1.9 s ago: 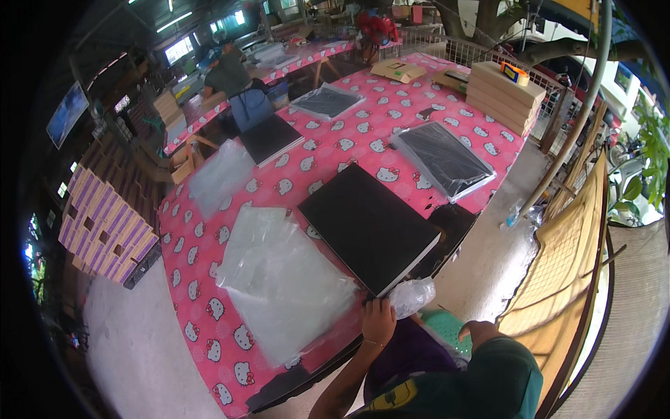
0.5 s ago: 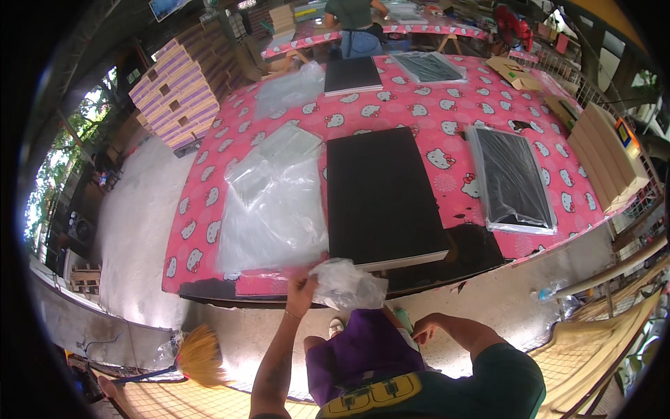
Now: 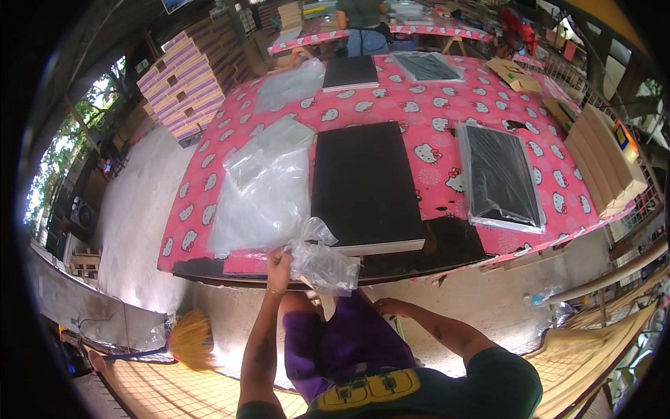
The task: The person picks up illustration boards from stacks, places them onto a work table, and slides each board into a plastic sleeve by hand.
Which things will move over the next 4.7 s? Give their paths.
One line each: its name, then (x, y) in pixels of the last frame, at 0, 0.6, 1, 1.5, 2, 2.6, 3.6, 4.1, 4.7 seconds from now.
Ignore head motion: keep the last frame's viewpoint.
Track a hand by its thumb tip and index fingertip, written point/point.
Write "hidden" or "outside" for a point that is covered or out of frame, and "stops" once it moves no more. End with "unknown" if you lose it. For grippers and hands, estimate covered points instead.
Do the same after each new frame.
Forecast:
clear plastic sleeve: (323, 264) (329, 259) (333, 256) (336, 260) (335, 259) (332, 260) (335, 254) (332, 255) (338, 282)
left hand: (289, 254)/(296, 254) (300, 246)/(301, 254) (304, 248)/(300, 259) (305, 248)/(305, 255) (305, 249)/(308, 253) (304, 255)/(306, 252) (303, 268)/(307, 260) (318, 274)/(312, 263) (302, 272)/(307, 271)
right hand: (375, 311)/(372, 307) (381, 306)/(387, 310) (387, 304)/(393, 311) (388, 303)/(393, 311) (388, 302)/(389, 309) (379, 301)/(382, 295) (372, 265)/(365, 263) (334, 282)/(339, 278) (368, 277)/(366, 260)

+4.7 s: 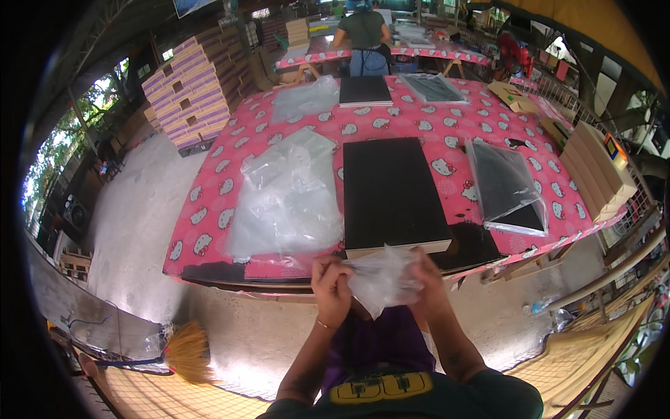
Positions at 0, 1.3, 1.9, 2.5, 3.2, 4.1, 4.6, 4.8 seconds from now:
clear plastic sleeve: (381, 279) (408, 259) (401, 296) (414, 285) (405, 295) (396, 263) (400, 267) (400, 274)
black and white illustration board: (393, 192) (393, 192) (393, 192) (393, 192) (393, 192) (392, 192) (391, 201) (392, 213)
left hand: (341, 272)/(348, 270) (356, 289)/(365, 280) (344, 306)/(332, 302) (354, 307)/(363, 296) (346, 313)/(358, 300) (343, 262)/(340, 244) (345, 266)/(345, 256) (336, 272)/(335, 259)
right hand: (413, 270)/(409, 256) (451, 253)/(454, 252) (466, 262)/(452, 262) (470, 252)/(451, 244) (479, 275)/(446, 260) (451, 252)/(454, 230) (454, 253)/(454, 242) (466, 262)/(463, 247)

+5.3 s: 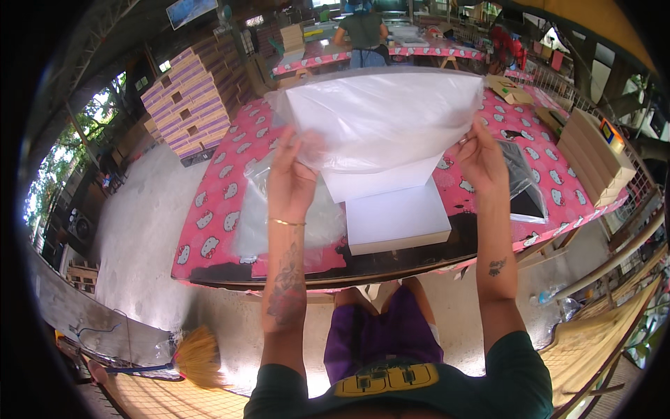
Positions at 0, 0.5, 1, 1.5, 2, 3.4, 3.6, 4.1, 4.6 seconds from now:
clear plastic sleeve: (379, 120) (374, 126) (357, 111) (372, 121) (418, 115) (509, 176) (502, 176) (496, 175) (496, 175)
black and white illustration board: (381, 136) (375, 126) (356, 112) (372, 121) (421, 115) (509, 176) (503, 176) (496, 175) (496, 175)
clear plastic sleeve: (319, 220) (319, 220) (319, 220) (319, 220) (319, 220) (319, 220) (301, 215) (330, 207) (354, 227)
left hand: (294, 147)/(296, 133) (324, 195)/(328, 191) (324, 160)/(326, 156) (345, 172)/(346, 168) (364, 217)/(375, 222) (314, 245)/(314, 240) (309, 229)/(304, 218) (321, 223)/(323, 219) (327, 235)/(326, 239)
right hand: (476, 120)/(467, 109) (437, 174)/(435, 175) (444, 184)/(440, 180) (449, 181)/(438, 171) (478, 179)/(468, 168) (553, 207)/(549, 205) (542, 204)/(542, 202) (385, 242)/(379, 231) (402, 235)/(392, 238)

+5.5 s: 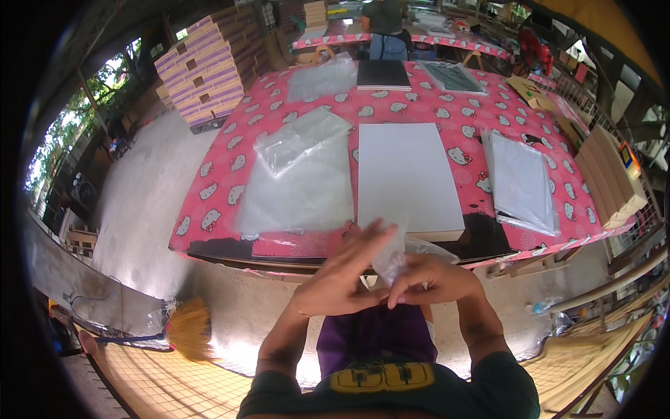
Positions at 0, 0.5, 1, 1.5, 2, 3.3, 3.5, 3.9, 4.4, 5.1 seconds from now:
clear plastic sleeve: (403, 255) (400, 223) (395, 259) (383, 262) (443, 276) (397, 271) (382, 273) (403, 273) (387, 268) (405, 243)
left hand: (370, 276)/(384, 227) (341, 241)/(337, 226) (303, 255)/(291, 264) (310, 245)/(314, 246) (366, 292)/(364, 287) (338, 275)/(351, 269) (315, 252)/(330, 247) (327, 254)/(344, 252) (337, 247)/(347, 241) (359, 241)/(360, 227)
right hand: (400, 295)/(394, 293) (458, 223)/(455, 211) (473, 249)/(466, 249) (434, 286)/(436, 275) (517, 257)/(498, 236) (467, 292)/(446, 269) (448, 291)/(434, 284) (475, 277)/(459, 277) (466, 262)/(462, 256) (463, 239)/(466, 220)

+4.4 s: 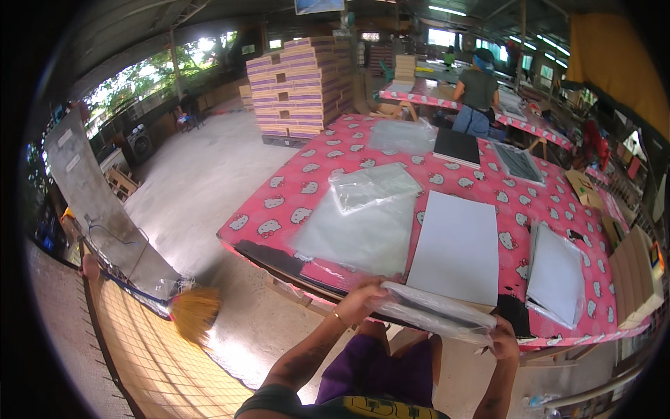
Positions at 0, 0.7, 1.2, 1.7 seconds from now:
clear plastic sleeve: (437, 313) (448, 301) (452, 308) (473, 279)
black and white illustration board: (456, 246) (455, 245) (458, 258) (470, 280)
left hand: (385, 291)/(396, 288) (402, 292)/(407, 280) (397, 291)/(401, 286) (385, 247)/(409, 240)
right hand: (490, 334)/(488, 328) (492, 314)/(499, 298) (505, 319)/(507, 309) (565, 297)/(563, 270)

